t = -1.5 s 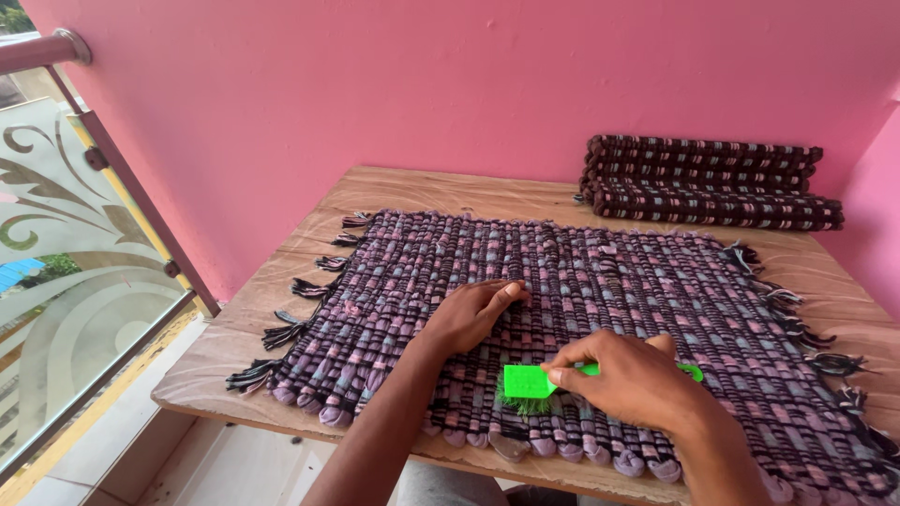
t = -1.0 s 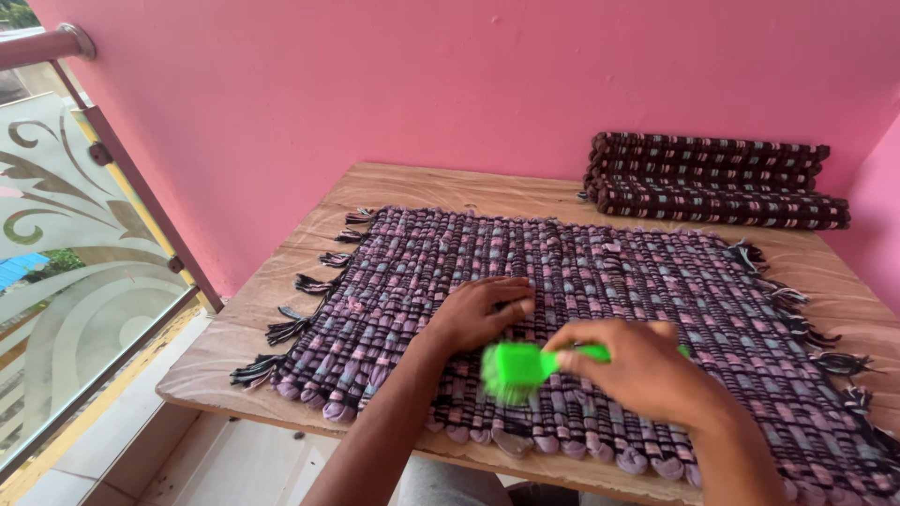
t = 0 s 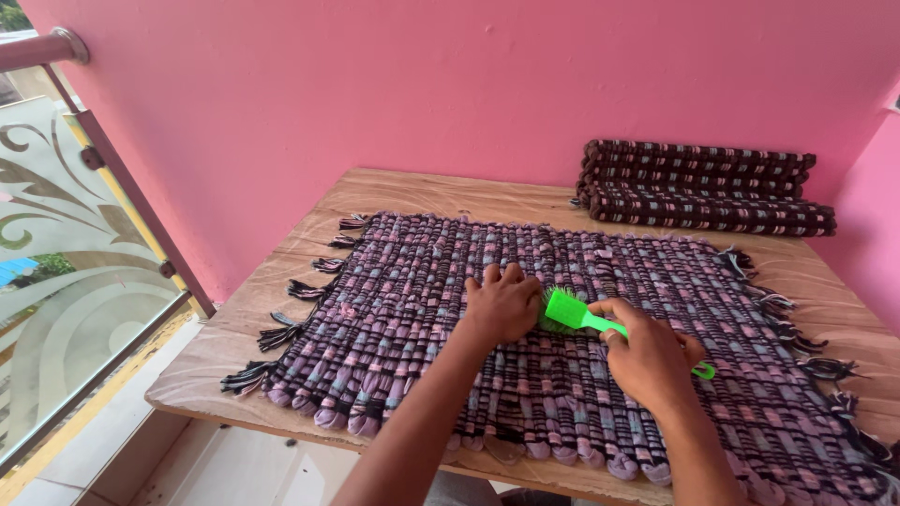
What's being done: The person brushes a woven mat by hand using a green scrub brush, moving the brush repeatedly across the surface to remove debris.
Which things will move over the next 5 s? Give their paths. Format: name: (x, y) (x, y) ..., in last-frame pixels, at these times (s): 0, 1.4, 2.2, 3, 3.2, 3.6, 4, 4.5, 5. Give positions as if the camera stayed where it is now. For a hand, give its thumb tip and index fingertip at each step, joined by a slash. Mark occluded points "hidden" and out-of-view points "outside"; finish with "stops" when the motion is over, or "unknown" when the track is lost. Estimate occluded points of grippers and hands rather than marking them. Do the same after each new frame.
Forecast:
green scrub brush: (607, 327) (609, 374) (606, 382) (633, 337) (636, 350) (637, 365) (637, 372) (640, 390) (640, 426)
left hand: (535, 299)/(533, 291) (542, 298)/(527, 297) (544, 307)/(528, 303) (546, 322)/(560, 297) (548, 321)/(560, 301) (552, 321)/(562, 301) (575, 341)/(587, 312) stops
right hand: (610, 335)/(593, 313) (574, 364)/(593, 378) (583, 372)/(587, 383) (611, 332)/(617, 337) (608, 335)/(623, 351) (608, 345)/(628, 363) (610, 352)/(625, 371) (606, 367)/(624, 393) (606, 400)/(633, 423)

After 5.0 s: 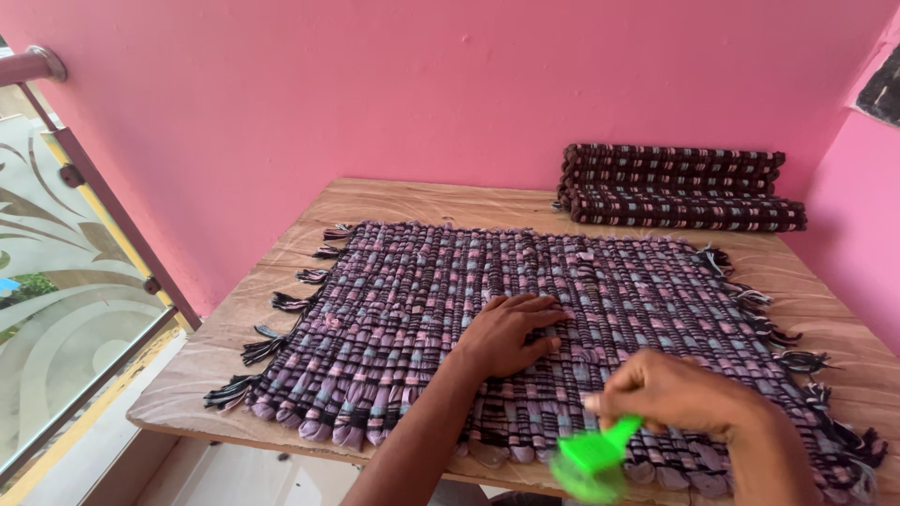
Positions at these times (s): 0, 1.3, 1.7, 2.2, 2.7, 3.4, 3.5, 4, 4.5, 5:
green scrub brush: (624, 427) (663, 345) (654, 332) (648, 330) (642, 340) (654, 364) (654, 366) (660, 387) (662, 400) (665, 364)
left hand: (559, 345)/(568, 312) (541, 338)/(522, 290) (560, 323)/(526, 284) (560, 309)/(532, 288) (557, 307)/(538, 289) stops
right hand: (590, 403)/(618, 424) (643, 359)/(649, 328) (633, 357)/(638, 318) (624, 355)/(636, 307) (624, 358)/(625, 329) (638, 360)/(642, 370) (641, 361)/(643, 371) (643, 376)/(652, 394) (647, 391)/(650, 399) (655, 372)/(643, 363)

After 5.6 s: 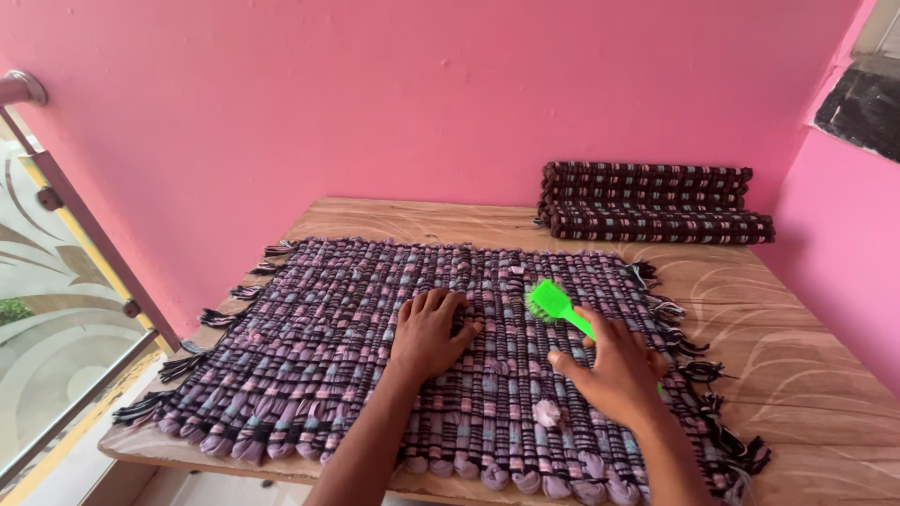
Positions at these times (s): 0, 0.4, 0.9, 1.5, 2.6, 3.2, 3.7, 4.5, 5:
green scrub brush: (586, 329) (572, 340) (583, 353) (590, 373) (596, 372) (601, 387) (604, 409) (617, 360) (616, 343)
left hand: (476, 326)/(461, 301) (476, 326)/(462, 301) (476, 325)/(462, 302) (500, 348)/(487, 313) (508, 331)/(492, 312) (508, 331)/(492, 313) (509, 331)/(492, 314) (516, 334)/(494, 316) (512, 348)/(495, 313)
right hand: (557, 360)/(583, 307) (549, 368)/(566, 323) (563, 363)/(567, 350) (578, 370)/(576, 372) (553, 366)/(583, 374) (554, 384)/(590, 394) (557, 416)/(594, 416) (594, 360)/(603, 358) (602, 359)/(609, 323)

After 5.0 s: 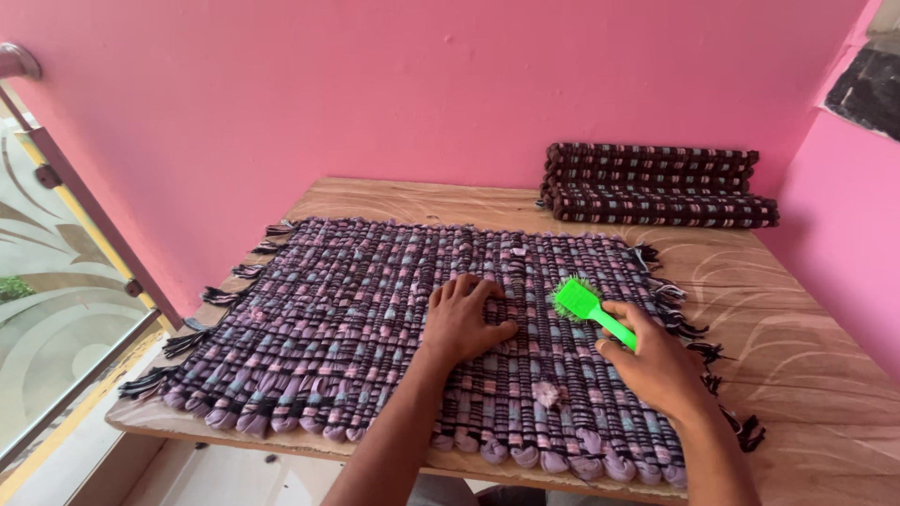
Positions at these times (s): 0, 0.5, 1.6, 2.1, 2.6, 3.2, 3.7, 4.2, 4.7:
green scrub brush: (616, 327) (615, 331) (616, 335) (620, 341) (627, 354) (630, 368) (634, 379) (633, 389) (638, 410)
left hand: (511, 330)/(495, 295) (496, 322)/(485, 289) (539, 319)/(491, 279) (534, 314)/(526, 285) (535, 316)/(525, 287) stops
right hand: (601, 343)/(610, 307) (597, 351)/(606, 311) (594, 338)/(597, 318) (600, 336)/(605, 337) (602, 338)/(619, 361) (603, 347)/(620, 364) (604, 353)/(618, 375) (603, 360)/(615, 384) (596, 384)/(622, 416)

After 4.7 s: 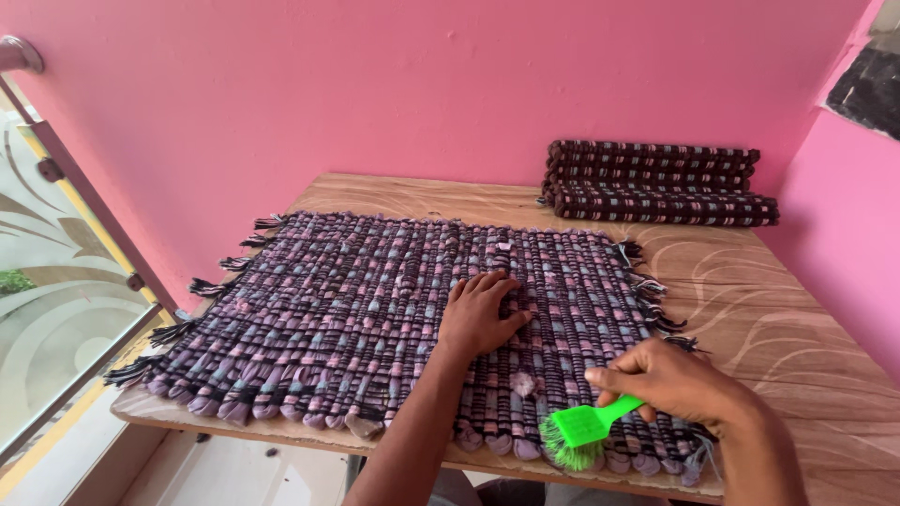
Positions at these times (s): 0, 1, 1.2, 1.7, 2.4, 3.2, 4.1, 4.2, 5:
green scrub brush: (624, 405) (623, 320) (621, 320) (618, 331) (628, 340) (636, 355) (645, 374) (646, 375) (635, 339)
left hand: (527, 317)/(513, 280) (526, 321)/(535, 296) (540, 310)/(537, 297) (537, 312)/(539, 298) (544, 312)/(541, 296) (552, 313)/(542, 297) (550, 319)/(541, 300) (552, 320)/(542, 299) (577, 342)/(567, 320)
right hand: (582, 379)/(609, 412) (605, 326)/(613, 297) (595, 334)/(609, 298) (598, 333)/(599, 316) (610, 331)/(614, 337) (617, 341)/(625, 348) (626, 358)/(631, 370) (626, 359)/(630, 371) (640, 333)/(671, 325)

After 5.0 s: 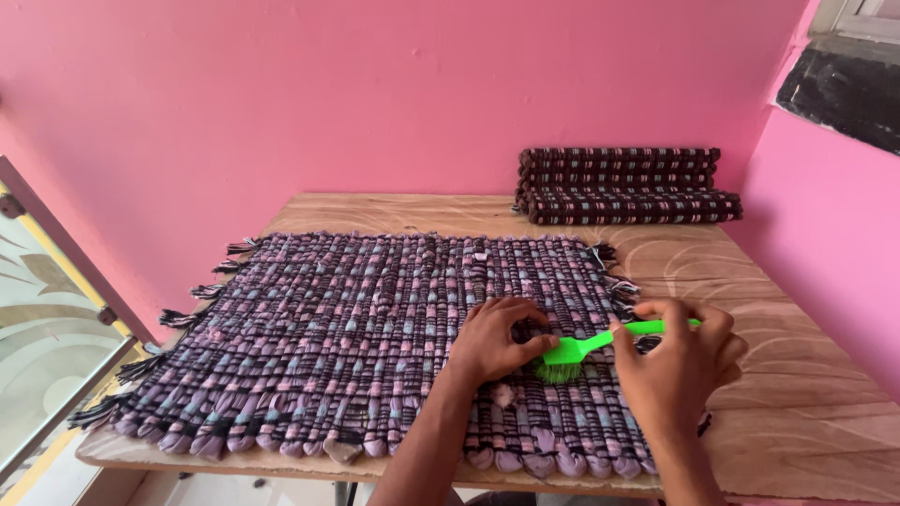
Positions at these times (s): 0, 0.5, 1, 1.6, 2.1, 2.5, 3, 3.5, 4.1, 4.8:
green scrub brush: (607, 337) (606, 334) (609, 342) (614, 348) (616, 360) (613, 378) (662, 352) (613, 293) stops
left hand: (552, 345)/(542, 324) (548, 345)/(542, 331) (541, 317)/(537, 314) (550, 357)/(538, 331) (547, 353)/(538, 329) (546, 352)/(538, 332) (547, 351)/(538, 331) (548, 354)/(537, 317) (545, 310)/(540, 304) (556, 306)/(558, 304)
right hand: (612, 332)/(640, 321) (599, 326)/(599, 327) (590, 349)/(592, 350) (592, 360)/(591, 361) (596, 375)/(597, 373) (596, 390)/(598, 390) (648, 360)/(648, 361) (601, 290)/(596, 295) (609, 285)/(604, 293) (594, 292)/(598, 295)

